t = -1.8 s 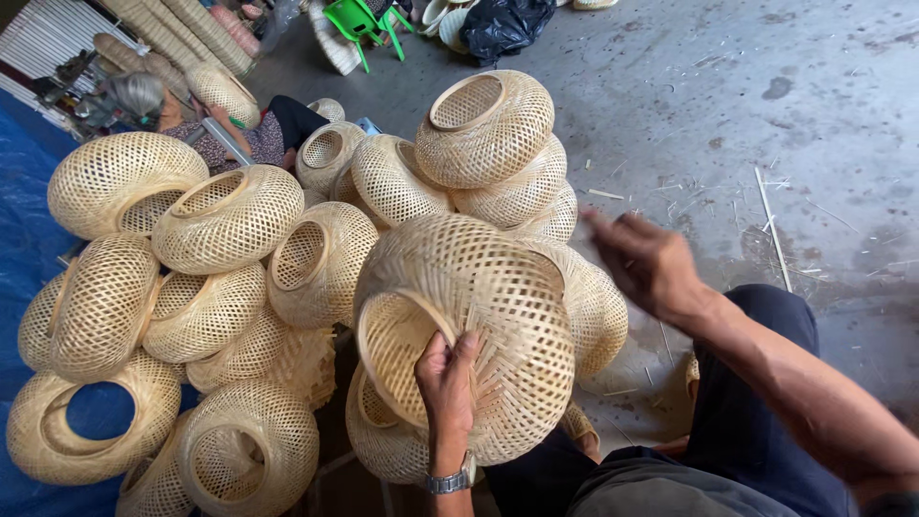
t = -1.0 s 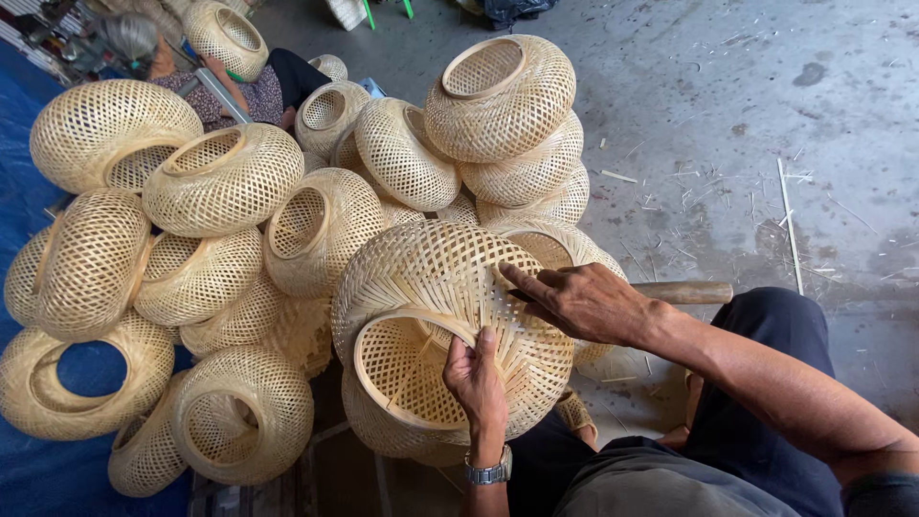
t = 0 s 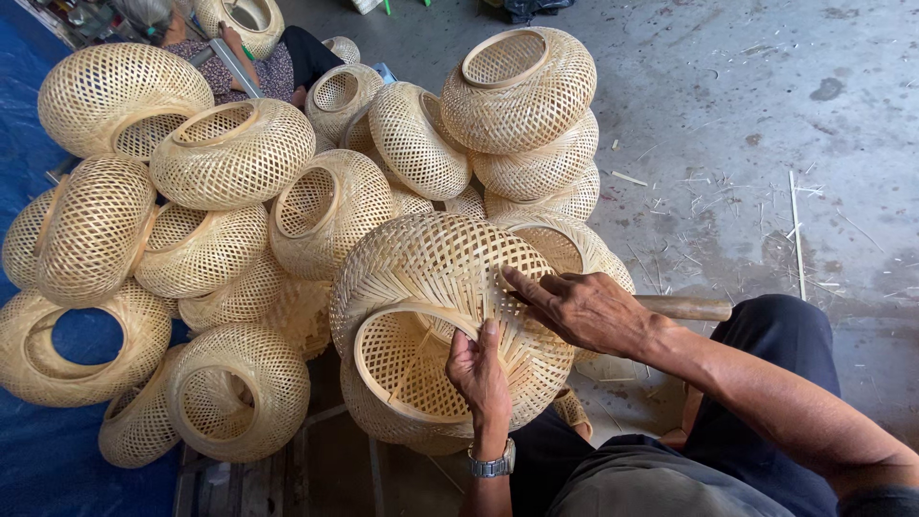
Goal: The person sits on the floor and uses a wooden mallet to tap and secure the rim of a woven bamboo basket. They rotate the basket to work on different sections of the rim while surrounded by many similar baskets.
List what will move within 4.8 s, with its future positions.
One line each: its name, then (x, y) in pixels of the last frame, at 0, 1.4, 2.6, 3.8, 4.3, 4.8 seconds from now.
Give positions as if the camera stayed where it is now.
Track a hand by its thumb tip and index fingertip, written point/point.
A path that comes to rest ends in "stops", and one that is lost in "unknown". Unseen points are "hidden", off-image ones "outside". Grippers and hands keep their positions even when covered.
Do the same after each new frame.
knife with long wooden handle: (661, 306) (668, 347) (648, 325) (646, 365) (666, 296) (642, 258)
left hand: (487, 326)/(486, 314) (486, 319)/(476, 303) (467, 322)/(468, 310) (488, 324)/(473, 306) stops
right hand: (528, 316)/(508, 267) (538, 331)/(525, 281) (531, 307)/(515, 275) (507, 327)/(491, 286) (538, 308)/(509, 271) (518, 321)/(471, 284)

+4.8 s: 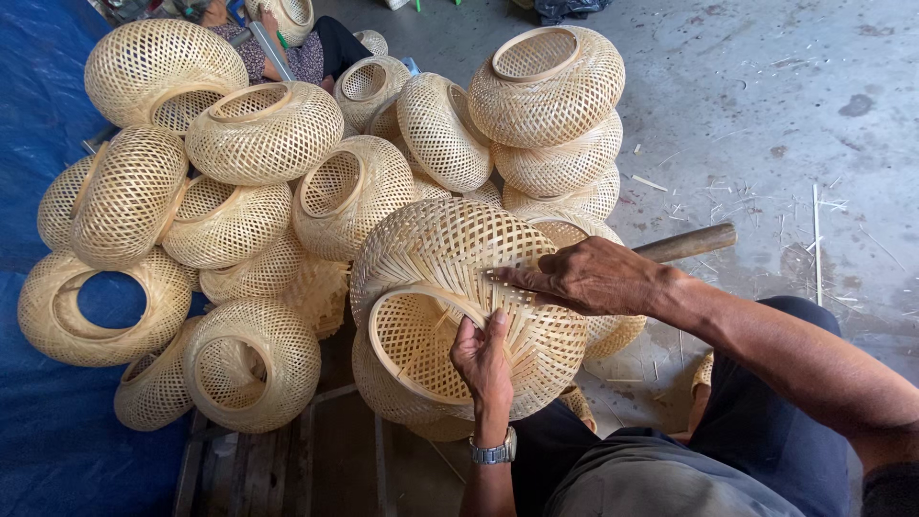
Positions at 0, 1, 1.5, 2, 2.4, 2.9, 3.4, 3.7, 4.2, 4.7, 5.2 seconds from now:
knife with long wooden handle: (661, 251) hidden hidden (618, 385) (611, 394) (614, 379) (609, 378) (609, 376) (688, 325) (660, 312) (691, 305)
left hand: (498, 313)/(496, 310) (484, 320)/(493, 329) (510, 325)/(509, 328) (516, 320)/(506, 303) (505, 318)/(504, 305) (511, 318)/(506, 305) (511, 319)/(512, 312) (511, 323)/(510, 312) (489, 316)/(493, 315) (496, 315)/(493, 299) (486, 320)/(496, 326)
right hand: (533, 307)/(491, 267) (576, 270)/(575, 235) (548, 297)/(523, 276) (545, 351)/(518, 303) (538, 362)/(509, 306) (543, 328)/(522, 278) (543, 329)/(519, 272) (548, 315)/(517, 275) (548, 324)/(539, 260) (530, 342)/(506, 293) (553, 296)/(532, 257)

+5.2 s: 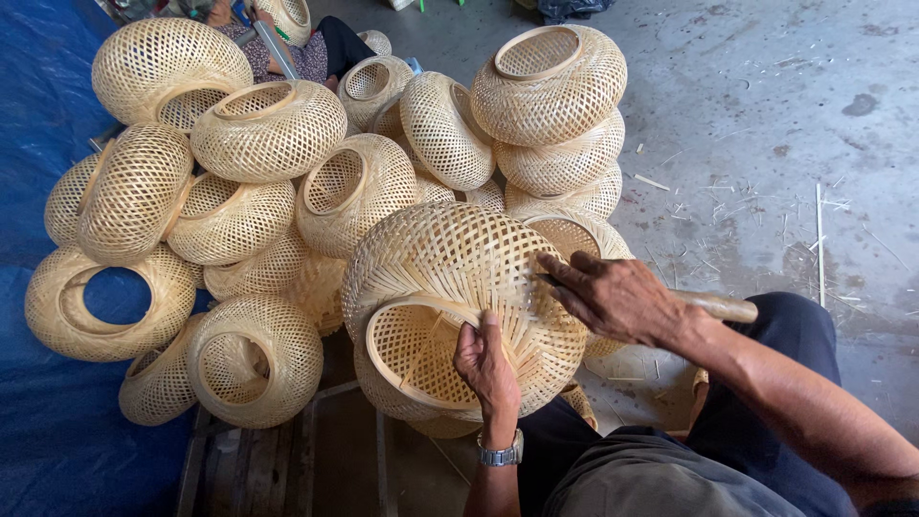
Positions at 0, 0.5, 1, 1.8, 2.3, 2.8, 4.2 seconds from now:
round woven bamboo basket: (465, 312) (466, 312) (471, 311) (471, 295) (473, 293) (476, 294) (513, 300)
knife with long wooden handle: (692, 303) (684, 262) (702, 285) (666, 267) (658, 266) (670, 275) (674, 234)
left hand: (487, 318)/(497, 324) (478, 333)/(490, 329) (465, 347)/(467, 332) (512, 318)/(508, 314) (516, 316)/(510, 308) (510, 316)/(508, 315) (525, 325)/(527, 320)
right hand: (553, 293)/(533, 255) (549, 280)/(525, 226) (551, 291)/(524, 233) (534, 317)/(496, 264) (546, 299)/(500, 287) (536, 304)/(507, 285) (564, 323)/(530, 310)

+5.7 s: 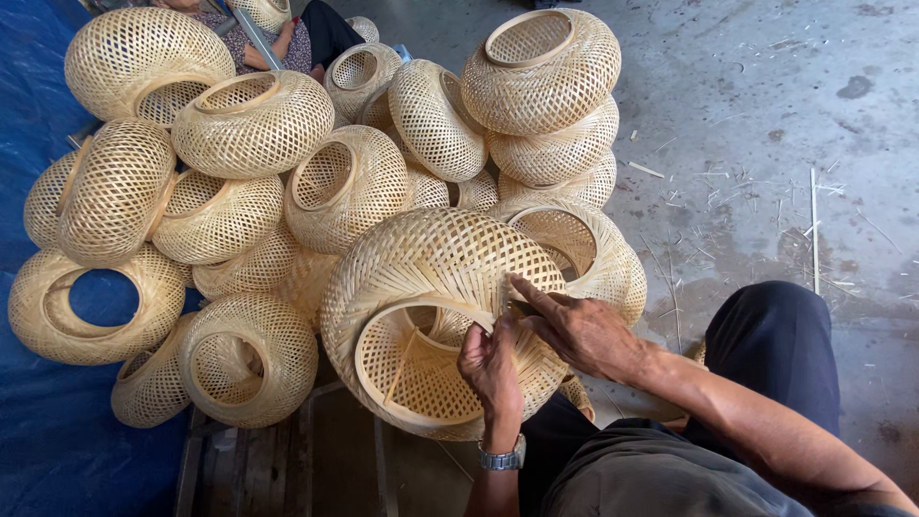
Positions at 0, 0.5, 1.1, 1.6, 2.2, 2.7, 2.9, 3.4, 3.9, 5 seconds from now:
round woven bamboo basket: (445, 322) (438, 327) (444, 328) (434, 331) (457, 319) (461, 320) (463, 319) (481, 312) (491, 310) (477, 320)
knife with long wooden handle: (658, 353) (656, 348) (654, 342) (660, 312) (669, 269) (669, 246) (662, 246) (667, 223) (696, 233) (697, 246)
left hand: (502, 320)/(505, 317) (506, 319)/(508, 314) (510, 319)/(506, 307) (483, 318)/(478, 305) (480, 333)/(479, 325) (485, 340)/(486, 330) (484, 340)/(486, 333) (487, 339)/(486, 328) (501, 335)/(502, 327) (481, 351)/(482, 344)
right hand: (527, 327)/(517, 271) (521, 322)/(507, 274) (541, 331)/(517, 289) (583, 297)/(575, 260) (533, 300)/(504, 245) (530, 296)/(492, 244) (536, 293)/(489, 266) (574, 277)/(518, 269) (600, 281)/(539, 270) (558, 294)/(524, 238)

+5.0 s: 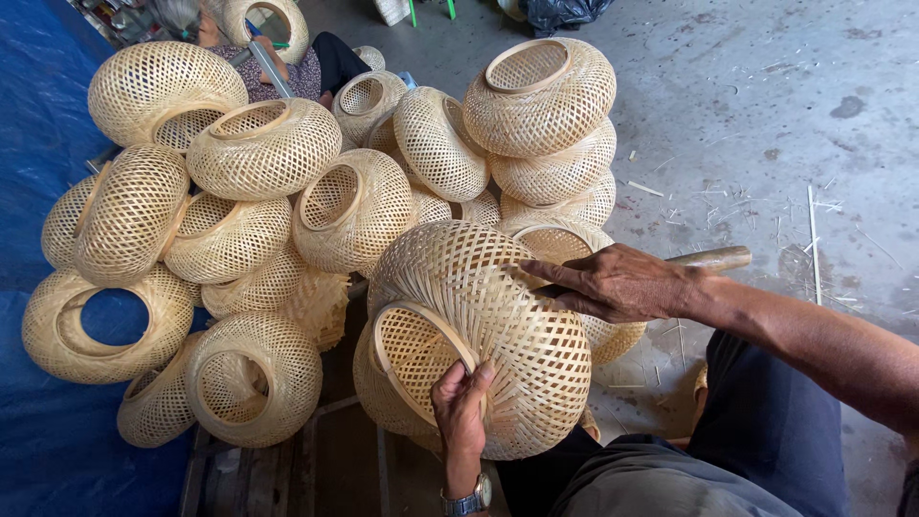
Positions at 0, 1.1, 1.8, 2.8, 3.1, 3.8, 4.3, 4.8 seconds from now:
round woven bamboo basket: (480, 339) (474, 342) (485, 341) (472, 323) (474, 316) (477, 320) (474, 318) (467, 316)
knife with long wooden handle: (686, 264) hidden (661, 251) (656, 337) (654, 363) (649, 322) (644, 288) (651, 287)
left hand: (484, 370)/(485, 363) (461, 378)/(466, 373) (448, 378)/(456, 367) (464, 381)/(468, 380) (437, 349)/(438, 320) (455, 339)/(444, 304) (454, 336)/(445, 306) (457, 336)/(449, 310)
right hand: (556, 312)/(522, 259) (580, 256)/(564, 225) (544, 332)/(500, 320) (548, 330)/(541, 262) (553, 328)/(545, 264) (543, 352)/(519, 292) (533, 359)/(513, 310) (539, 315)/(530, 276)

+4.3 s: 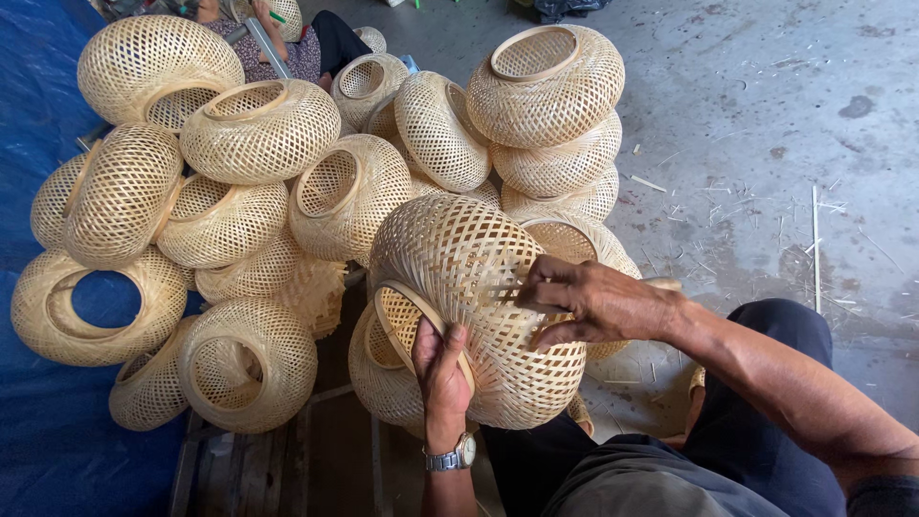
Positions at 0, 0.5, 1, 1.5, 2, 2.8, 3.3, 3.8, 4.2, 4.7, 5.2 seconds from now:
round woven bamboo basket: (477, 310) (469, 308) (462, 308) (454, 311) (453, 311) (455, 314) (455, 311) (473, 312) (474, 314) (462, 315) (471, 315)
knife with long wooden handle: (658, 286) (665, 285) (671, 283) (678, 282) (648, 267) (691, 284) (716, 294) (629, 231) (623, 231) (614, 215) (605, 200)
left hand: (456, 328)/(447, 297) (459, 329)/(451, 301) (478, 319)/(464, 297) (481, 316)/(458, 291) (485, 317)/(454, 287) (486, 324)/(462, 293) (468, 320)/(457, 295) (469, 333)/(470, 313) (464, 335)/(463, 310) (471, 332)/(456, 308) (476, 338)/(470, 321)
right hand: (539, 355)/(519, 304) (546, 310)/(537, 269) (539, 287)/(532, 248) (547, 287)/(532, 249) (519, 308)/(491, 254) (525, 241)/(502, 208) (541, 260)/(531, 217) (522, 315)/(483, 272) (519, 327)/(480, 281) (511, 277)/(489, 247) (513, 270)/(501, 249)

